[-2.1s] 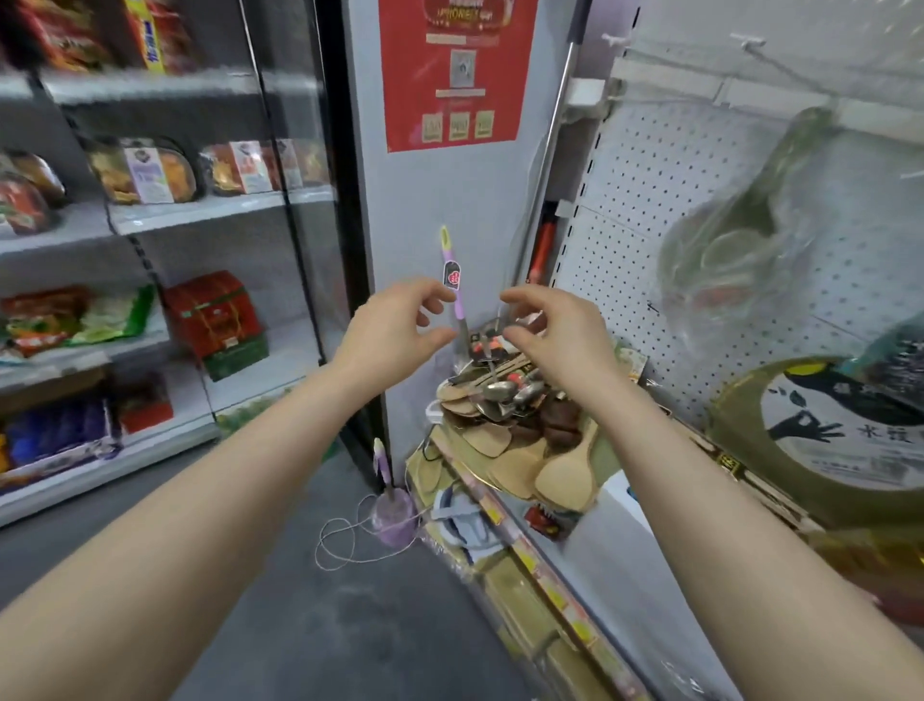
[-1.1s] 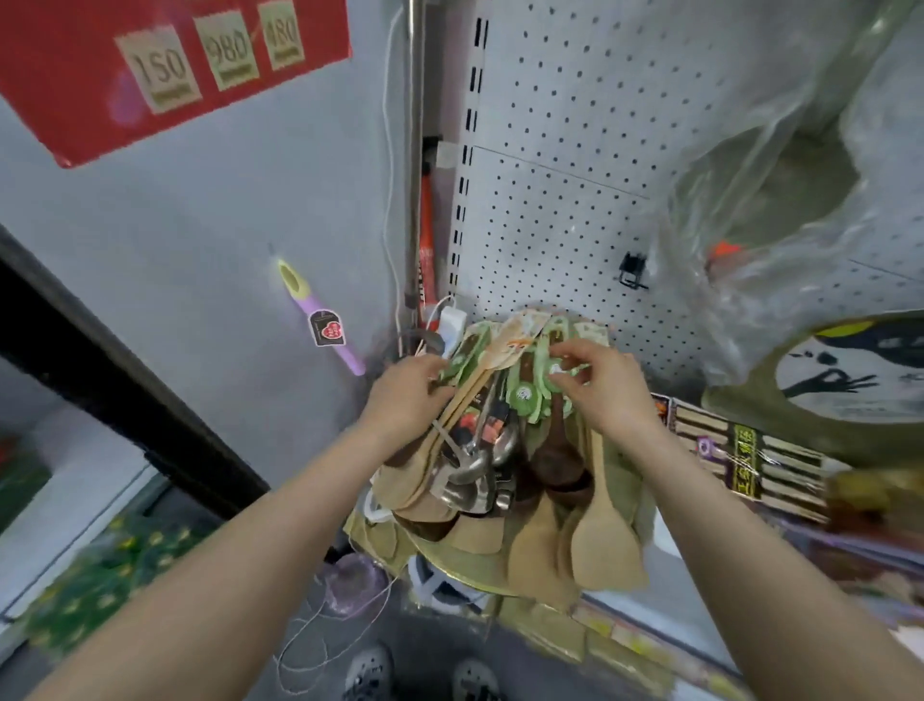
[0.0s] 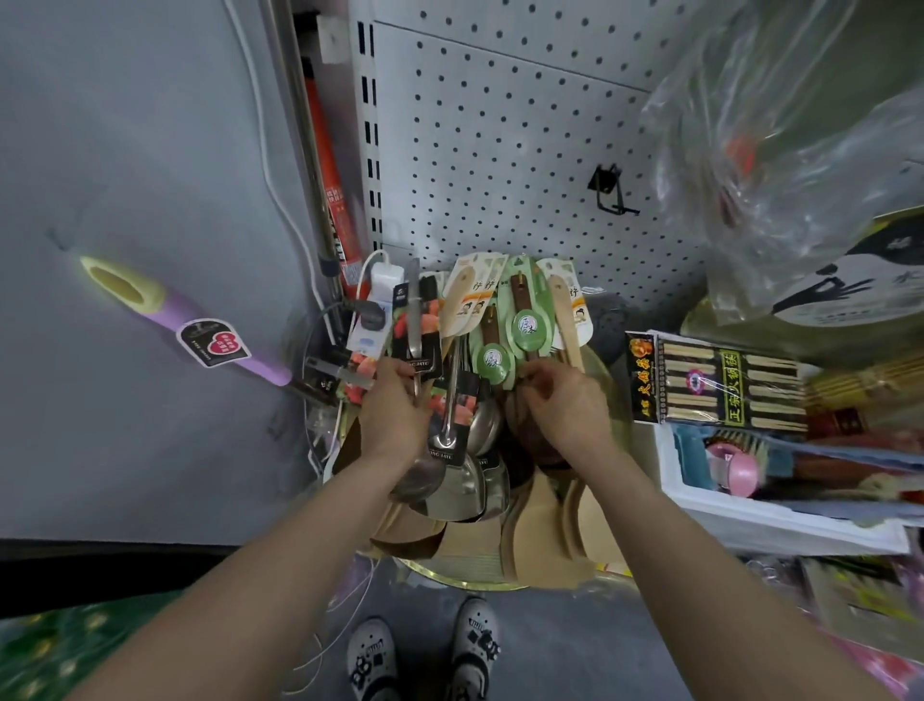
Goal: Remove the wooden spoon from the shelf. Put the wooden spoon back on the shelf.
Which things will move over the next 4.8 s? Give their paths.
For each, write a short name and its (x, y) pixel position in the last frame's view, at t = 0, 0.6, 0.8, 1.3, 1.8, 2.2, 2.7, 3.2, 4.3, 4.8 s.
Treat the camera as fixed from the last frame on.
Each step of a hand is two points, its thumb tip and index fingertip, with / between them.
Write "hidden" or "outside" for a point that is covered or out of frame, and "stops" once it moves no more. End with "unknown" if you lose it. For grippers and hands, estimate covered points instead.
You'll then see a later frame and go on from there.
bunch of light wooden spatulas: (585, 419) (588, 427) (583, 424) (598, 417) (540, 431) (552, 427) (553, 436) (614, 492) outside outside
pair of light wooden spatulas: (437, 354) (437, 354) (448, 371) (446, 387) (434, 395) (427, 392) (432, 402) (551, 531) hidden outside
bunch of dark wooden spoons with green tags: (530, 354) (530, 354) (530, 354) (533, 380) (507, 374) (519, 393) (532, 404) (600, 477) outside outside
steel ladle with black card: (417, 383) (417, 380) (418, 376) (421, 366) (410, 389) (401, 409) (388, 437) (471, 440) outside outside
left hand: (425, 391)/(412, 373) (437, 398)/(404, 374) (433, 392)/(407, 371) (437, 399)/(410, 376) (443, 395)/(414, 382) (431, 388)/(412, 387) (438, 373)/(427, 370) (529, 407)/(523, 406) outside outside
right hand: (529, 385)/(522, 367) (570, 391)/(588, 379) (579, 400)/(588, 386) (593, 374)/(598, 367) (509, 384)/(524, 378) (520, 378)/(543, 375) (529, 370)/(552, 370) (594, 429)/(617, 439) outside outside

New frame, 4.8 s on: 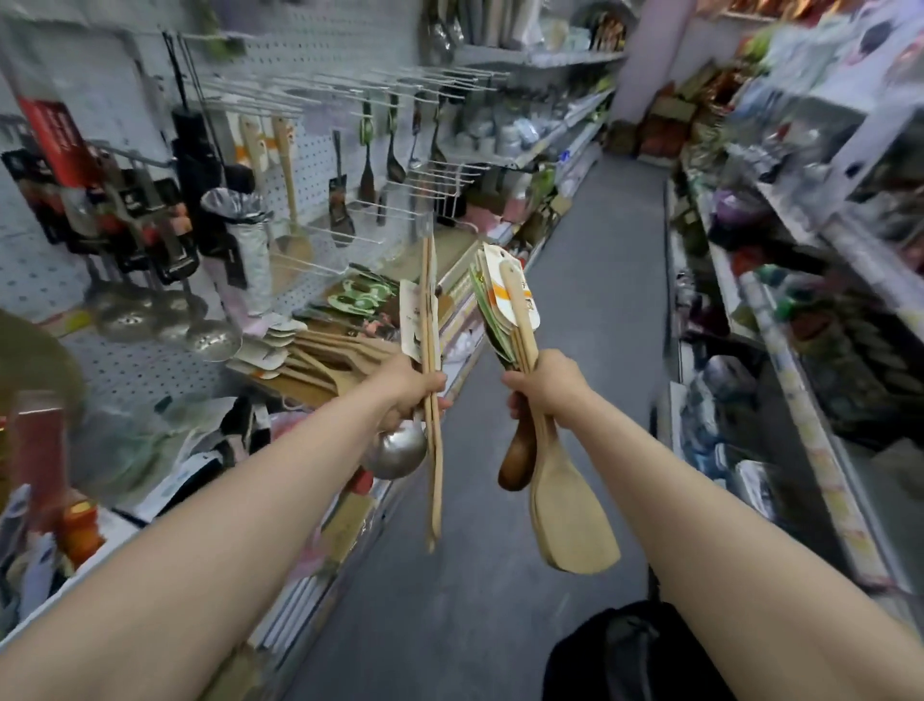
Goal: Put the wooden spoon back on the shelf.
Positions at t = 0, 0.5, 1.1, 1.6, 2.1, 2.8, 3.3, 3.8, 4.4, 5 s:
bunch of light wooden spatulas: (546, 431) (553, 351) (562, 285) (518, 265) (482, 252) (444, 261) (436, 262) (428, 263) (430, 274) (375, 316)
pair of light wooden spatulas: (432, 397) (467, 321) (506, 272) (467, 264) (438, 269) (417, 274) (405, 275) (405, 279) (419, 286) (369, 348)
bunch of dark wooden spoons with green tags: (523, 419) (535, 344) (543, 291) (502, 279) (463, 268) (411, 282) (400, 286) (389, 291) stops
steel ladle with black card: (403, 412) (442, 334) (488, 288) (451, 276) (424, 286) (411, 297) (399, 296) (403, 300) (410, 307) (365, 370)
left hand: (443, 378)/(436, 377) (475, 311)/(469, 317) (508, 269)/(504, 275) (466, 265)/(466, 267) (429, 269)/(425, 275) (405, 277)/(400, 284) (393, 278)/(389, 282) (396, 281)/(391, 289) (403, 287)/(399, 295) (360, 347)/(351, 356)
right hand: (505, 377)/(516, 384) (525, 311)/(533, 319) (532, 268)/(538, 274) (490, 255)/(495, 260) (455, 254)/(460, 252) (410, 265)/(410, 269) unknown

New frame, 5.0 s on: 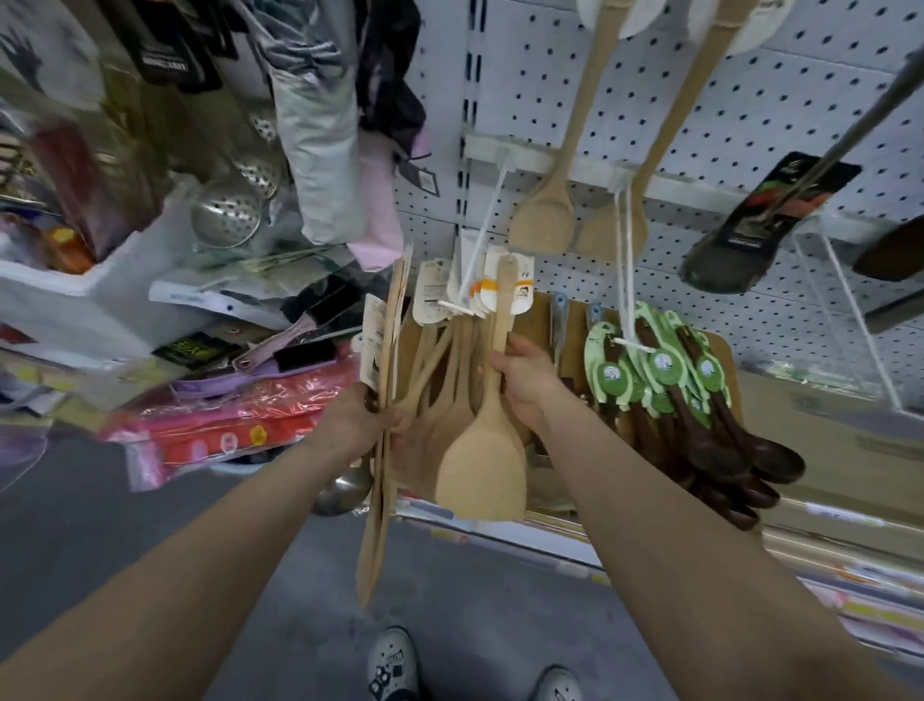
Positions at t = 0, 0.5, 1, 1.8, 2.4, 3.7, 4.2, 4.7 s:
bunch of light wooden spatulas: (491, 412) (446, 391) (450, 387) (455, 393) stops
pair of light wooden spatulas: (384, 431) (378, 419) (375, 409) (486, 421) (508, 389) (515, 386) stops
steel ladle with black card: (355, 441) (357, 428) (350, 413) (412, 410) (415, 404) (533, 403) (638, 393) (768, 415)
left hand: (406, 412)/(389, 405) (394, 401)/(387, 392) (395, 384)/(393, 378) (427, 388)/(431, 366) (424, 363)/(432, 358) (553, 383)/(562, 376) (650, 394)/(667, 388) (753, 405)/(763, 400)
right hand: (486, 358)/(488, 334) (451, 330)/(468, 317) (458, 331)/(469, 334) (473, 393)/(480, 374) (504, 365)/(499, 354) (556, 382)/(550, 386) (640, 428)/(652, 410) (801, 444)/(794, 439)

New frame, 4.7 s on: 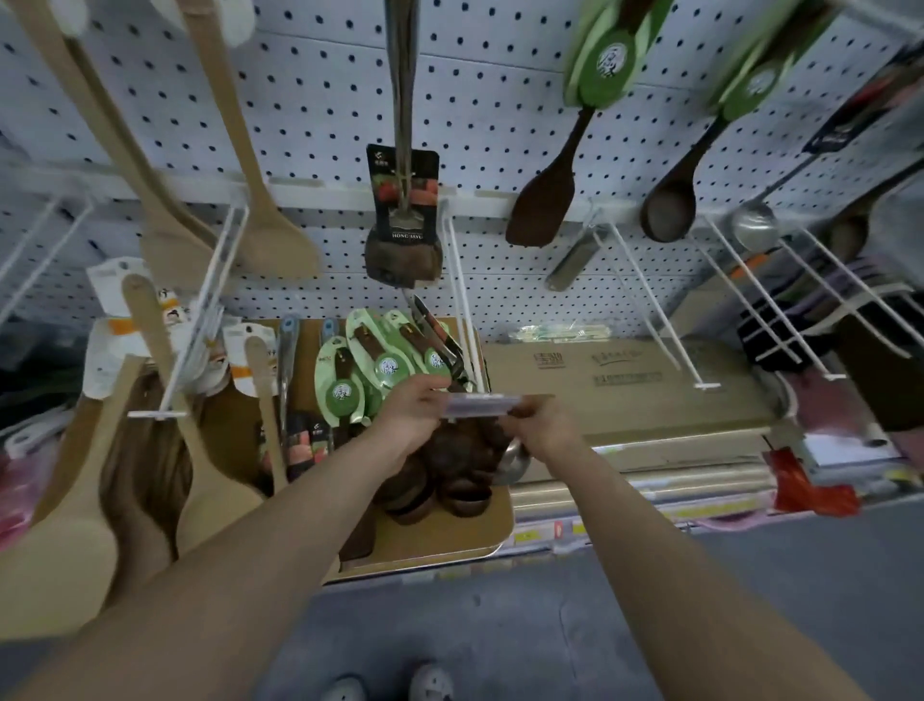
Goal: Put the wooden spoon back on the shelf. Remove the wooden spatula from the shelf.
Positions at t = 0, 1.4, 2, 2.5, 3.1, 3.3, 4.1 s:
steel ladle with black card: (476, 397) (562, 372) (562, 376) (562, 376) hidden hidden hidden
left hand: (442, 399)/(453, 389) (556, 383)/(556, 371) (547, 434)/(545, 417) outside unknown
right hand: (504, 419)/(498, 415) (599, 388)/(600, 369) (580, 450)/(567, 423) (167, 699)/(123, 683) unknown

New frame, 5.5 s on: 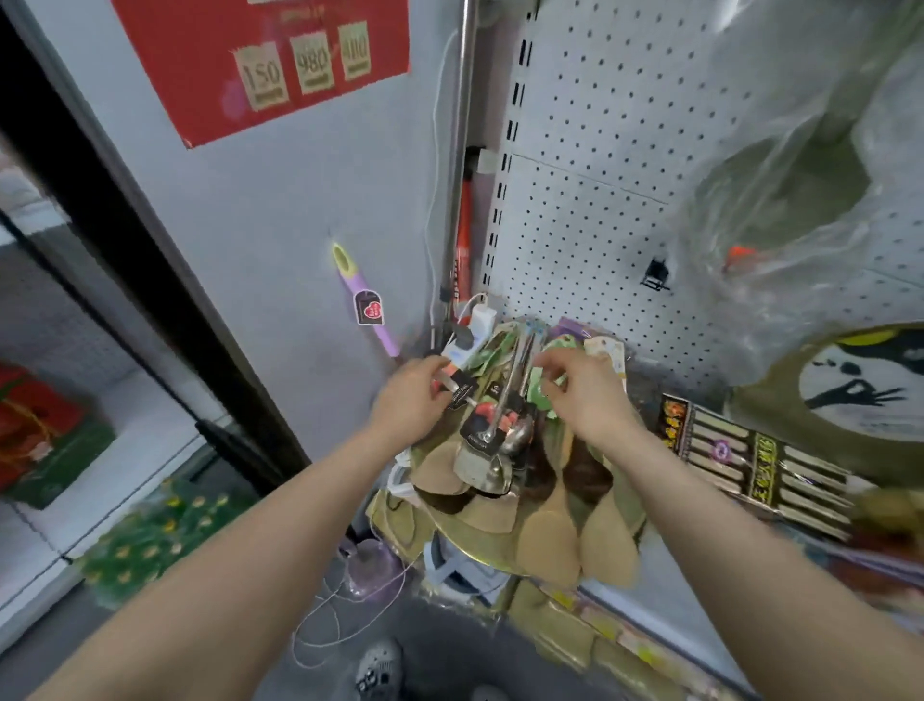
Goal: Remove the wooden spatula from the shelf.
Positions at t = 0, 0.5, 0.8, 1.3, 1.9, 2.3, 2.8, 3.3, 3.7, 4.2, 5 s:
steel spatula with black card: (495, 416) (495, 416) (495, 416) (488, 418) (490, 411) (500, 413) (504, 384) (577, 446) (585, 459) (576, 471) (583, 454)
steel ladle with black card: (474, 400) (474, 400) (474, 400) (470, 396) (470, 388) (499, 379) (494, 380) (466, 390) (462, 391) (472, 385) (494, 362)
bunch of dark and light wooden spatulas: (459, 441) (459, 441) (459, 441) (459, 441) (459, 441) (459, 441) (459, 441) (459, 441) (459, 441) (472, 424) (480, 409)
bunch of dark spoons and a light spatula: (589, 455) (589, 455) (589, 455) (589, 455) (589, 455) (589, 455) (589, 455) (589, 455) (589, 455) (595, 451) (618, 443)
left hand: (450, 392)/(448, 362) (462, 411)/(454, 429) (474, 397)/(476, 408) (485, 394)/(481, 397) (475, 379)/(477, 385) (502, 380)/(500, 382) (485, 388)/(488, 396) (468, 389)/(464, 395) (466, 393)/(454, 379) (493, 414)/(474, 398) (495, 389)/(487, 374)
right hand: (546, 383)/(531, 366) (554, 416)/(550, 408) (542, 400)/(535, 395) (493, 395)/(511, 401) (503, 374)/(507, 379) (531, 371)/(525, 381) (540, 360)/(525, 366) (579, 376)/(588, 397) (580, 404)/(616, 409) (566, 434)/(604, 440) (595, 392)/(608, 407)

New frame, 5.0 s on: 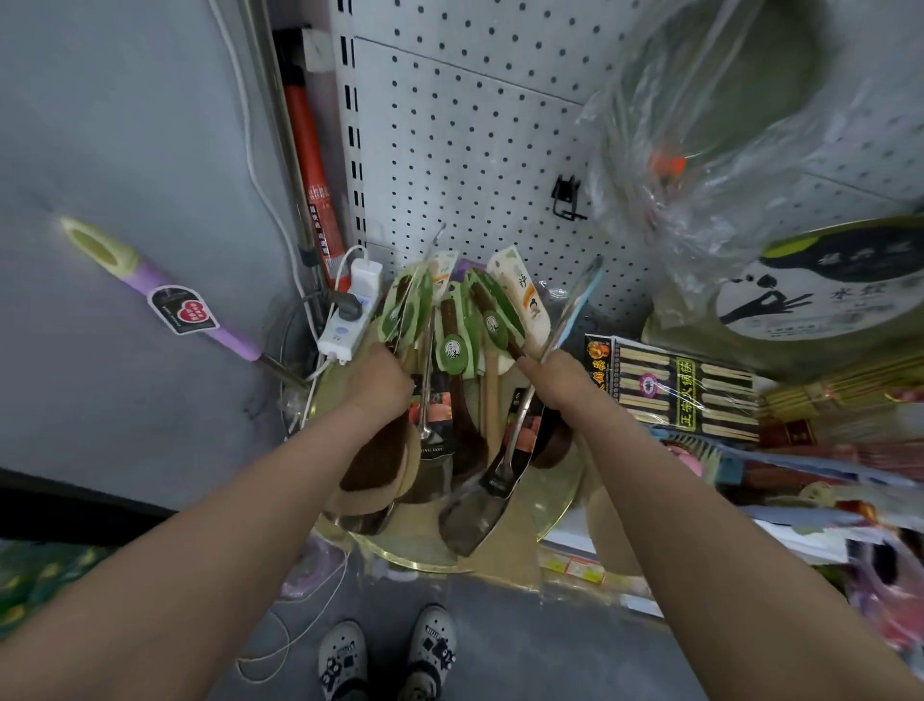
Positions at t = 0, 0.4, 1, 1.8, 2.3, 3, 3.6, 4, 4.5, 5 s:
steel spatula with black card: (517, 431) (517, 458) (599, 674) outside outside outside outside outside outside outside
steel ladle with black card: (393, 340) (396, 354) (464, 459) outside outside outside outside outside outside outside
bunch of dark and light wooden spatulas: (387, 405) (362, 493) outside hidden hidden outside outside outside outside outside
bunch of dark spoons and a light spatula: (560, 426) (583, 498) outside hidden hidden outside outside outside outside outside
left hand: (401, 378)/(387, 358) (400, 401)/(387, 378) (466, 517)/(460, 472) outside outside outside outside outside outside outside
right hand: (519, 355)/(534, 365) (529, 395)/(533, 406) (676, 606)/(678, 608) outside unknown

